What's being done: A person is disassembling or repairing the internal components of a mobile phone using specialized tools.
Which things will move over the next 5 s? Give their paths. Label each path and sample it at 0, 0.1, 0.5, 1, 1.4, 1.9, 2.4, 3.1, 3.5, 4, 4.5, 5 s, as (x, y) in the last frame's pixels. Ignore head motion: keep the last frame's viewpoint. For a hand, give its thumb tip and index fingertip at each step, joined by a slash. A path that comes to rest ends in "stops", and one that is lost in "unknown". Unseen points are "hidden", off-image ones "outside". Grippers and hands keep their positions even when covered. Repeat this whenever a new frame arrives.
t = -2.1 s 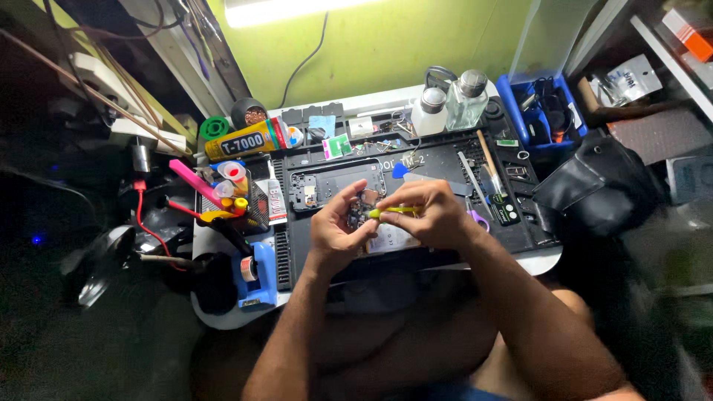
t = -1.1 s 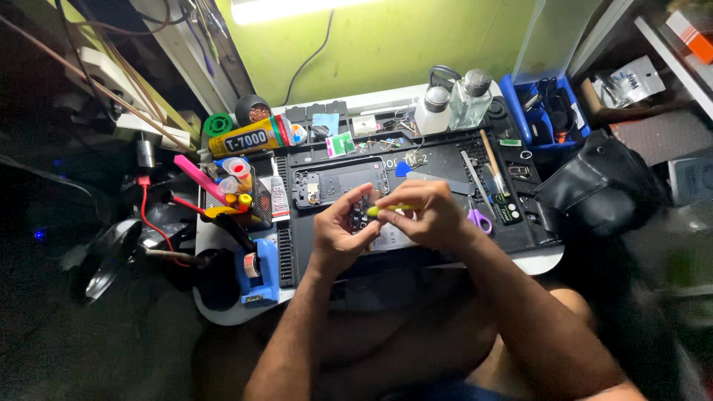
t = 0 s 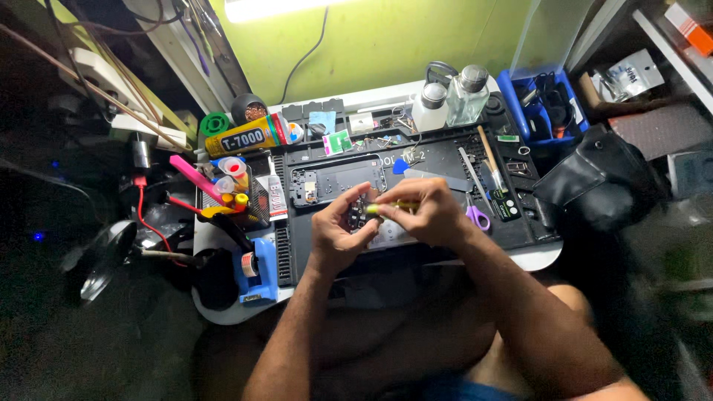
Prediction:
yellow-green toothbrush: (393, 207) (398, 194) (391, 210) (392, 209) (396, 196) (392, 210) (392, 211) (395, 195) (389, 212) stops
right hand: (378, 206)/(375, 203) (385, 190)/(381, 190) (377, 210)/(373, 207) (377, 212)/(375, 209) (381, 194)/(379, 193) (376, 212)/(374, 208) (376, 212)/(374, 208) (381, 199)/(377, 195) (374, 215)/(374, 212) stops

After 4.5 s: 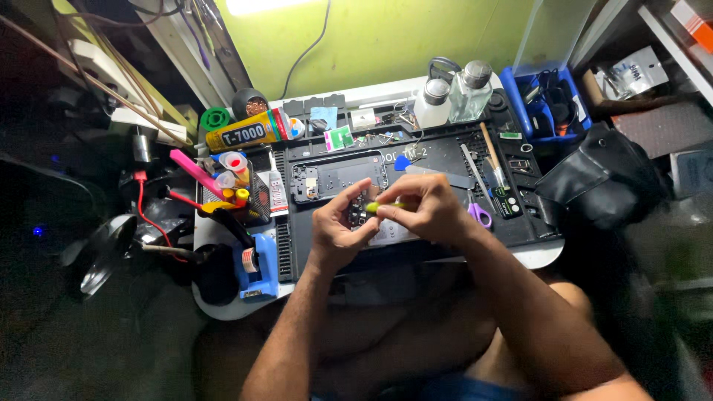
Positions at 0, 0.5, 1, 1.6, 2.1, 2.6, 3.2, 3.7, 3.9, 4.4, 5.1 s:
phone circuit board: (361, 207) (361, 208) (362, 209) (362, 208) (364, 210) (363, 211) (365, 209) (366, 207) (366, 202) (370, 206) (382, 194)
yellow-green toothbrush: (393, 206) (393, 208) (394, 200) (392, 211) (397, 194) (392, 200) (396, 193) (397, 193) (389, 207) (401, 189) (420, 171)
right hand: (378, 209)/(376, 205) (380, 213)/(377, 208) (379, 200)/(377, 197) (379, 215)/(377, 210) (384, 195)/(382, 192) (380, 200)/(379, 197) (382, 190)/(380, 186) (384, 193)/(382, 189) (374, 206)/(372, 203) (386, 187)/(386, 182) (397, 175)/(399, 173)

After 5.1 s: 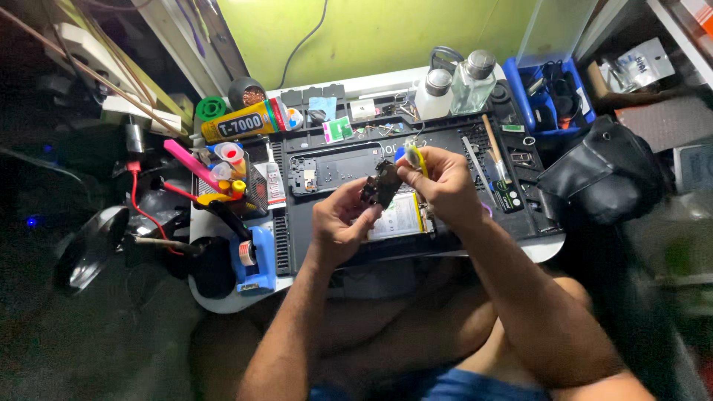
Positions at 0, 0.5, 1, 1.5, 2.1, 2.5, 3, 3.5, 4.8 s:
yellow-green toothbrush: (421, 163) (401, 185) (396, 192) (404, 183) (400, 189) (397, 191) (399, 186) (392, 189) (396, 195)
left hand: (381, 210)/(373, 179) (378, 209)/(373, 185) (377, 206)/(369, 184) (377, 205)/(369, 185) (377, 206)/(370, 184) (378, 207)/(373, 184) (373, 202)/(376, 193) (378, 199)/(379, 191) (376, 206)/(366, 179)
right hand: (397, 167)/(399, 165) (382, 191)/(380, 183) (378, 195)/(370, 184) (378, 193)/(380, 181) (375, 191)/(373, 185) (374, 190)/(374, 186) (377, 191)/(375, 187) (382, 193)/(375, 187) (379, 203)/(370, 196)

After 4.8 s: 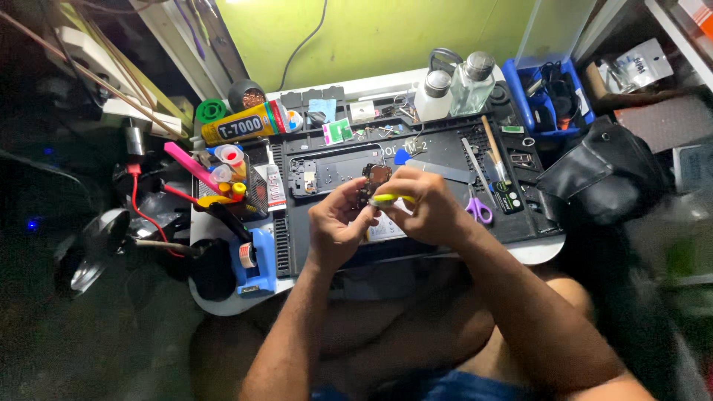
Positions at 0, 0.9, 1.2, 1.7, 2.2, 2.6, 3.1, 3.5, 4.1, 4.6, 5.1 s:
phone circuit board: (372, 186) (373, 186) (374, 188) (376, 189) (374, 188) (377, 185) (379, 186) (375, 189) (377, 191) (381, 194) (382, 204)
yellow-green toothbrush: (397, 197) (392, 199) (393, 198) (392, 197) (390, 198) (411, 193) (410, 194) (403, 186) (410, 182) (419, 177) (419, 172)
left hand: (377, 208)/(367, 181) (377, 214)/(365, 174) (373, 213)/(367, 180) (378, 214)/(371, 179) (376, 211)/(368, 178) (371, 206)/(365, 177) (371, 204)/(364, 177) (375, 208)/(370, 182) (375, 210)/(372, 184) (368, 206)/(364, 177) (394, 233)/(372, 177)
right hand: (380, 205)/(371, 198) (382, 204)/(369, 195) (383, 202)/(369, 194) (384, 201)/(377, 194) (383, 201)/(382, 198) (398, 203)/(394, 200) (402, 210)/(403, 206) (376, 192)/(378, 180) (381, 189)/(380, 180) (396, 188)/(391, 172) (390, 184)/(389, 167)

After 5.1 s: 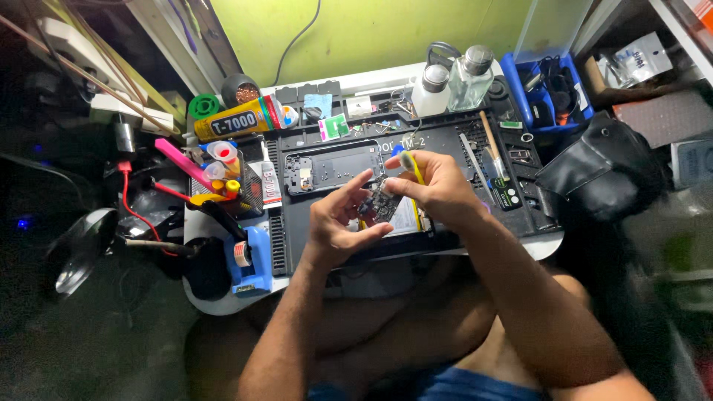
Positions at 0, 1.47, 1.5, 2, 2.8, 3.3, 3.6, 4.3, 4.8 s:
phone circuit board: (379, 200) (358, 204) (357, 204) (354, 193) (355, 211) stops
yellow-green toothbrush: (416, 168) (385, 189) (384, 188) (379, 178) (380, 198) (382, 202) (381, 198) (379, 204) (382, 194)
left hand: (390, 230)/(368, 173) (382, 217)/(357, 169) (382, 216)/(356, 168) (377, 215)/(352, 156) (377, 231)/(356, 181) stops
right hand: (386, 180)/(385, 163) (374, 187)/(369, 182) (374, 187)/(368, 181) (368, 180)/(364, 174) (366, 198)/(363, 195) (369, 203)/(366, 198) (370, 196)/(364, 192) (366, 205)/(360, 201) (371, 192)/(367, 188)

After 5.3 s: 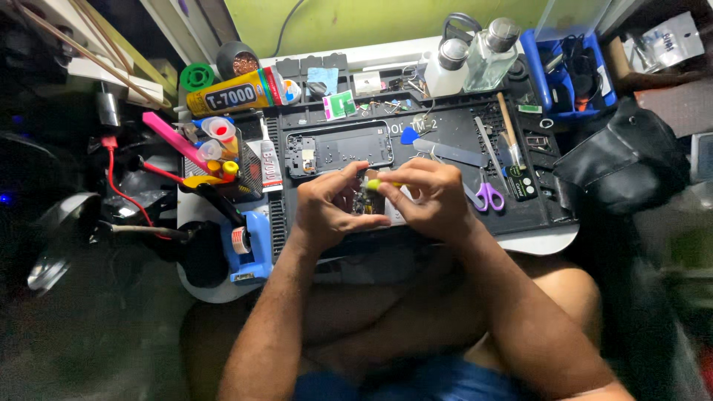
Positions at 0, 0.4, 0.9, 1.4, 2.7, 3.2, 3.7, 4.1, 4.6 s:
phone circuit board: (368, 197) (369, 198) (369, 194) (363, 191) (365, 164) (368, 168) (374, 186) (371, 186) (370, 179)
yellow-green toothbrush: (394, 185) (395, 181) (397, 176) (385, 169) (457, 143) (466, 149) (403, 172) (404, 176) (400, 166)
left hand: (388, 220)/(367, 163) (385, 220)/(364, 165) (387, 217)/(364, 163) (386, 211)/(357, 157) (387, 187)/(355, 133) (388, 192)/(358, 137) (396, 207)/(372, 153) (397, 209)/(376, 152) (390, 202)/(368, 141)
right hand: (382, 183)/(378, 177) (383, 180)/(377, 173) (385, 175)/(382, 169) (369, 167)/(365, 166) (437, 156)/(444, 146) (451, 171)/(459, 163) (388, 168)/(380, 161) (385, 176)/(382, 168) (383, 164)/(378, 157)

